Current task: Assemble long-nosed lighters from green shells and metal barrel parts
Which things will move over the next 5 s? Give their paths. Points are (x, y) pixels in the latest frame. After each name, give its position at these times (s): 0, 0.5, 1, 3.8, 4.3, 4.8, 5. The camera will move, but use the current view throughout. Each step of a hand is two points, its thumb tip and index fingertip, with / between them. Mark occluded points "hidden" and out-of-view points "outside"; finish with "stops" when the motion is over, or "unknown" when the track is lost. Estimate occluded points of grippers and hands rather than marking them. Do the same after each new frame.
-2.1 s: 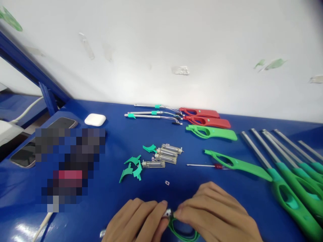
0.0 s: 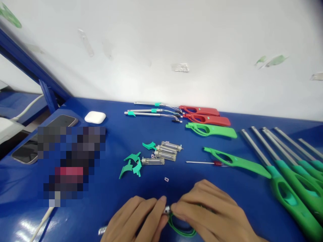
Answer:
green lighter shell half (open, inner side up): (188, 223) (189, 227) (190, 231) (182, 221) (186, 220) (189, 219) (190, 220)
metal barrel with teal collar and wires: (135, 220) (133, 229) (131, 237) (145, 225) (125, 226) (104, 228) (106, 226)
teal plastic trigger: (125, 170) (125, 170) (125, 170) (125, 170) (119, 160) (158, 192) (177, 209)

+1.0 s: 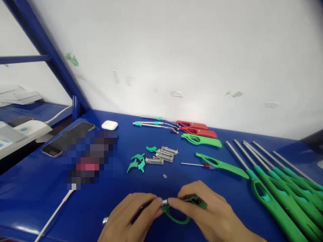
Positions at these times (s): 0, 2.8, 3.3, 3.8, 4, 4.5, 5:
metal barrel with teal collar and wires: (136, 212) (146, 209) (131, 208) (115, 207) stops
teal plastic trigger: (132, 166) (132, 166) (126, 160) (157, 189) (174, 204) stops
right hand: (187, 202)/(169, 201) (186, 219)/(186, 214) unknown

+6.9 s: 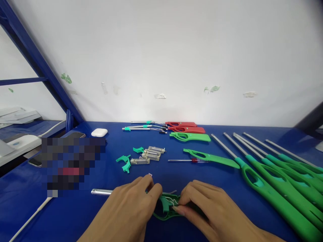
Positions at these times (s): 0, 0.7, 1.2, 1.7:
left hand: (136, 204)/(154, 204) (133, 201)/(154, 202) (149, 202)/(157, 211) (146, 206)/(155, 211)

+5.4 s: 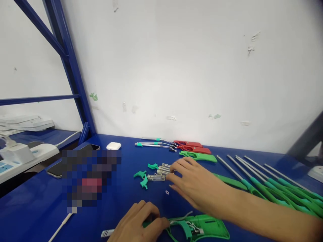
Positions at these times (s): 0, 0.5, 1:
clear gas reservoir: (156, 177) (156, 175) (192, 187)
right hand: (172, 187)/(171, 183) (162, 178)/(162, 174) (199, 186)/(199, 188)

